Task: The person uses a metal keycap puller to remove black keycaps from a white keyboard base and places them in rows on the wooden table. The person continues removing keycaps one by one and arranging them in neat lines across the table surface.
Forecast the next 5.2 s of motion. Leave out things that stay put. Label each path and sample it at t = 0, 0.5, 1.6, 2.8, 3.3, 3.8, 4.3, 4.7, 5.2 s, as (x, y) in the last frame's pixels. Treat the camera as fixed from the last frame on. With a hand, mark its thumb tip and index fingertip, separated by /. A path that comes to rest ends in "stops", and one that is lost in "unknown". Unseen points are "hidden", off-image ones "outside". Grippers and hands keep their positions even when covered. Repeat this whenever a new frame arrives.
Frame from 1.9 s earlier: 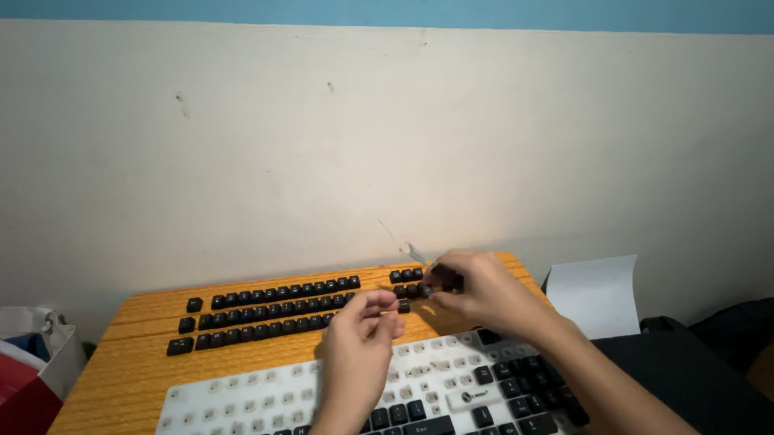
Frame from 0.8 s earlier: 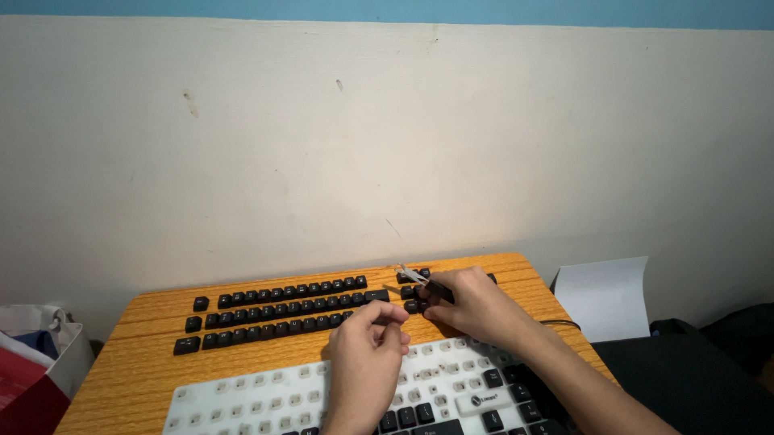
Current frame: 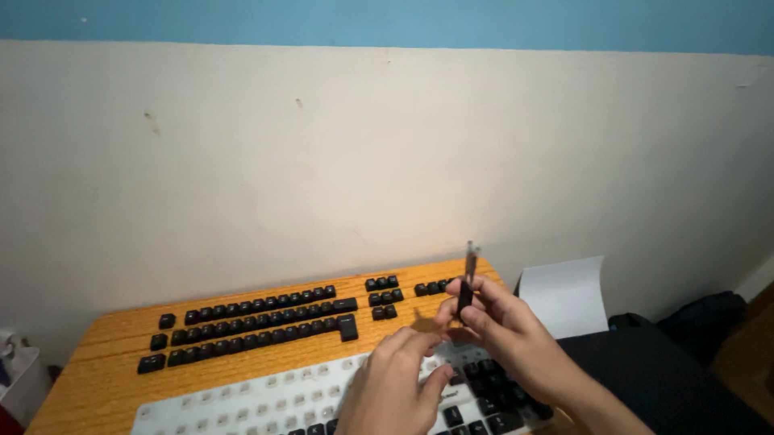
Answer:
metal keycap puller with black handle: (466, 294) (473, 332) (488, 328) (436, 261) (432, 272) (443, 269) (468, 258) (438, 295) (432, 295)
black keycap: hidden hidden hidden (392, 289) (391, 286) (389, 288) (390, 292) (401, 303) (405, 303)
left hand: (446, 374)/(440, 336) (463, 384)/(455, 352) (461, 383)/(451, 364) (387, 283)/(389, 275) (381, 272)/(389, 276) (377, 281)/(383, 279) (389, 297)/(381, 278) (394, 302)/(379, 260) (371, 299)/(371, 269)
right hand: (466, 307)/(448, 294) (469, 355)/(456, 340) (486, 337)/(473, 334) (432, 255)/(424, 256) (439, 262)/(429, 263) (447, 258)/(437, 258) (460, 240)/(453, 250) (406, 312)/(404, 290) (411, 310)/(415, 296)

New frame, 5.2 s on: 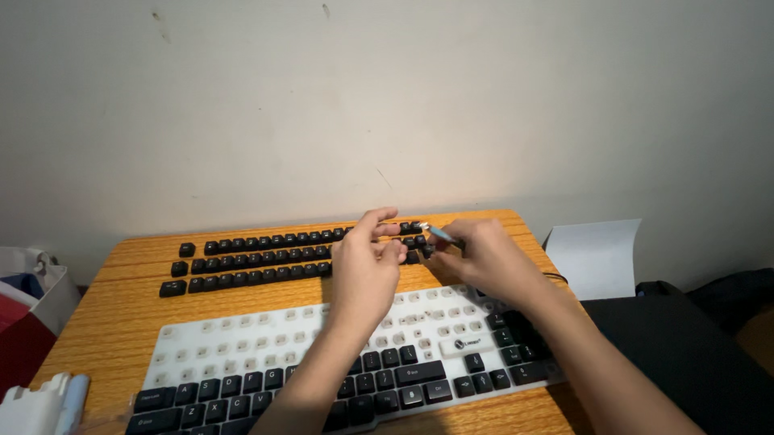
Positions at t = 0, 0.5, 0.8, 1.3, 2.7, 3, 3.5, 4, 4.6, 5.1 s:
metal keycap puller with black handle: (457, 244) (444, 248) (444, 250) (455, 239) (525, 271) (525, 285) (530, 266) (544, 260) (531, 263) (523, 269)
left hand: (393, 244)/(395, 212) (386, 243)/(400, 224) (386, 245)/(401, 226) (389, 240)/(406, 229) (514, 326)/(502, 309) (509, 332)/(497, 314) (502, 325)/(492, 310) (482, 294)/(482, 284) (476, 277)/(483, 272) (481, 280)/(488, 265)
right hand: (435, 258)/(439, 244) (434, 260)/(437, 251) (433, 260)/(435, 251) (440, 237)/(435, 230) (515, 298)/(513, 287) (515, 305)/(508, 293) (519, 271)/(509, 278) (539, 254)/(529, 259) (533, 254)/(520, 260) (538, 257)/(521, 258)

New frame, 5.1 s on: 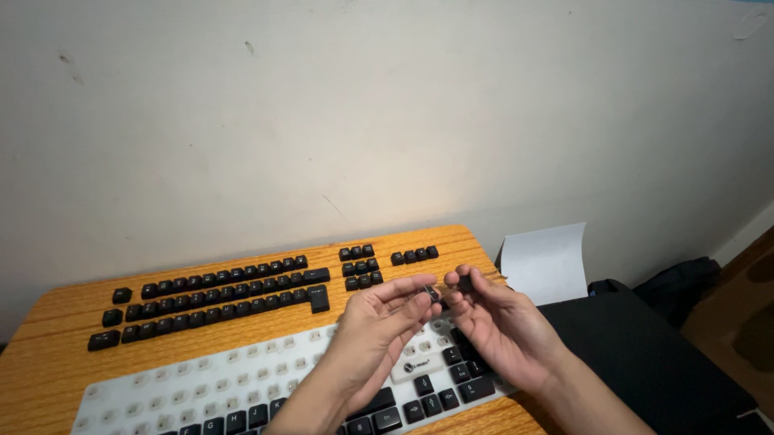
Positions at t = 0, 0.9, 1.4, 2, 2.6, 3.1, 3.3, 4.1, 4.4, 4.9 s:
metal keycap puller with black handle: (467, 284) (467, 285) (461, 279) (429, 232) (412, 263) stops
black keycap: (432, 294) (384, 263) (414, 277) (402, 237) (396, 270) stops
left hand: (424, 300)/(433, 283) (376, 267)/(384, 263) (413, 290)/(413, 270) (362, 253)/(356, 236) (325, 249)/(327, 241) (324, 254)/(330, 244) (323, 253)/(329, 243) (324, 257)/(329, 246) stops
right hand: (480, 271)/(464, 273) (477, 272)/(458, 276) (419, 291)/(425, 258) (414, 245)/(411, 234) (404, 275)/(406, 265) (405, 276)/(400, 259) (404, 275)/(404, 260) (406, 277)/(410, 265) (405, 279)/(399, 261) (405, 279)/(401, 264)

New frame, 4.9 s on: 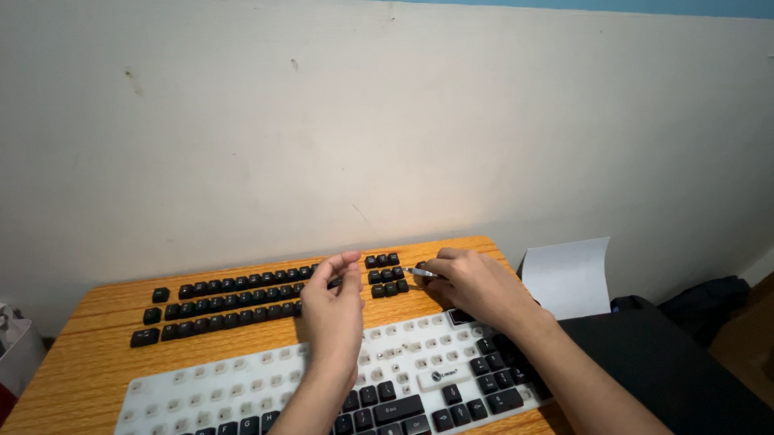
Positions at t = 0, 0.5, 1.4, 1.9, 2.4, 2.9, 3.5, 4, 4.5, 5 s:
metal keycap puller with black handle: (438, 277) (500, 274) (508, 303) (506, 306) (550, 285) (526, 286) (520, 293) (509, 296) (521, 289) (516, 296)
black keycap: hidden hidden hidden hidden (509, 324) (480, 311) (473, 309) (463, 301) (461, 300) (451, 299)
left hand: (354, 267)/(359, 258) (476, 330)/(474, 301) (489, 351)/(480, 336) (492, 352)/(481, 334) (484, 354)/(470, 346) (464, 312)/(469, 311) (463, 310)/(472, 297) (456, 306)/(462, 291) (451, 302)/(463, 288) (439, 303)/(444, 286)
right hand: (431, 289)/(427, 274) (488, 250)/(477, 277) (479, 300)/(486, 303) (495, 320)/(487, 316) (536, 286)/(524, 291) (517, 287)/(502, 286) (516, 283)/(501, 289) (513, 291)/(497, 290) (519, 281)/(507, 280) (516, 288)/(505, 288)

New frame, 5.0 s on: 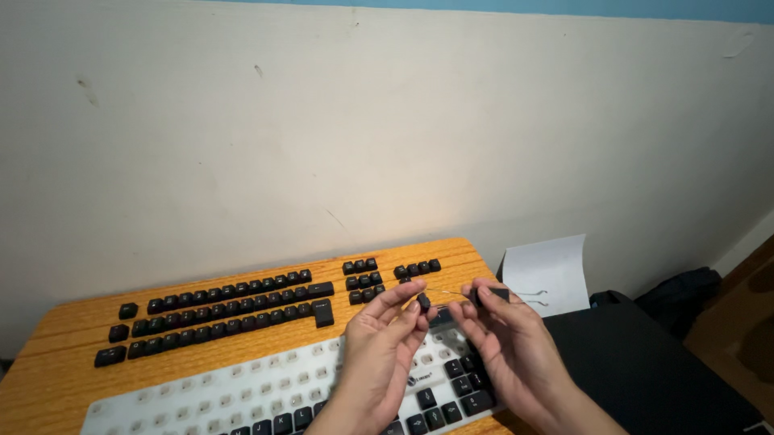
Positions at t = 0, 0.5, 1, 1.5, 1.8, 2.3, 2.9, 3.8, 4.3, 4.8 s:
metal keycap puller with black handle: (489, 296) (512, 291) (442, 283) (442, 265) (436, 269) (435, 272) (501, 257) (497, 299) (485, 313) (522, 289)
black keycap: (423, 302) (426, 295) (407, 287) (422, 274) (417, 280) stops
left hand: (413, 306)/(418, 289) (419, 298)/(420, 278) (401, 289)/(380, 245) (382, 295)/(377, 263) (380, 300)/(379, 270) (378, 301)/(383, 278) (462, 336)/(459, 305) (479, 345)/(471, 330) (479, 354)/(469, 336) (469, 344)/(462, 338)
right hand: (489, 289)/(478, 289) (480, 280)/(473, 287) (412, 303)/(407, 280) (429, 280)/(427, 264) (425, 282)/(420, 269) (420, 286)/(419, 268) (495, 225)/(476, 251) (490, 307)/(481, 288) (477, 320)/(467, 315) (515, 291)/(499, 287)

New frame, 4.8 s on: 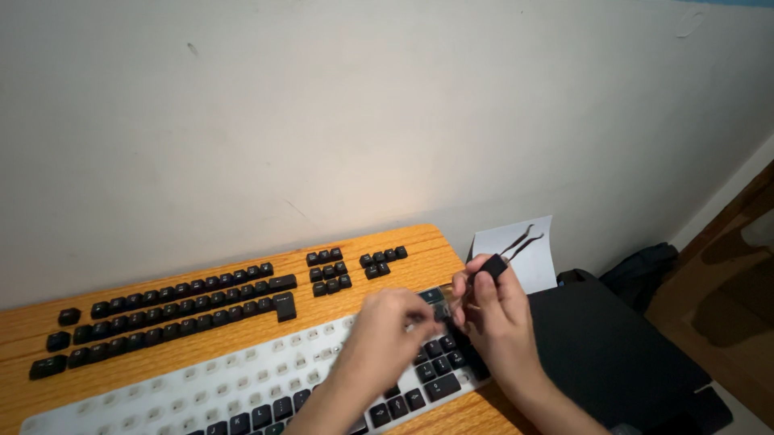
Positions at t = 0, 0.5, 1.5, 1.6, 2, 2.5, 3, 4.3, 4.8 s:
metal keycap puller with black handle: (489, 271) (479, 273) (442, 245) (428, 242) (407, 240) (406, 251) (404, 255) (473, 292) (454, 300)
black keycap: (440, 312) (432, 295) (403, 266) (399, 260) (391, 243) (397, 261) stops
left hand: (436, 328)/(431, 322) (429, 300)/(426, 288) (400, 265)/(400, 255) (394, 256)/(391, 247) (385, 251)/(385, 242) (360, 275)/(379, 270) (361, 285)/(376, 277) (468, 350)/(452, 310) (458, 344)/(445, 312)
right hand: (481, 274)/(466, 270) (474, 278)/(459, 269) (427, 256)/(417, 263) (406, 253)/(401, 247) (394, 258)/(394, 240) (404, 267)/(400, 252) (403, 268)/(400, 256) (458, 302)/(468, 305) (448, 316)/(468, 321)

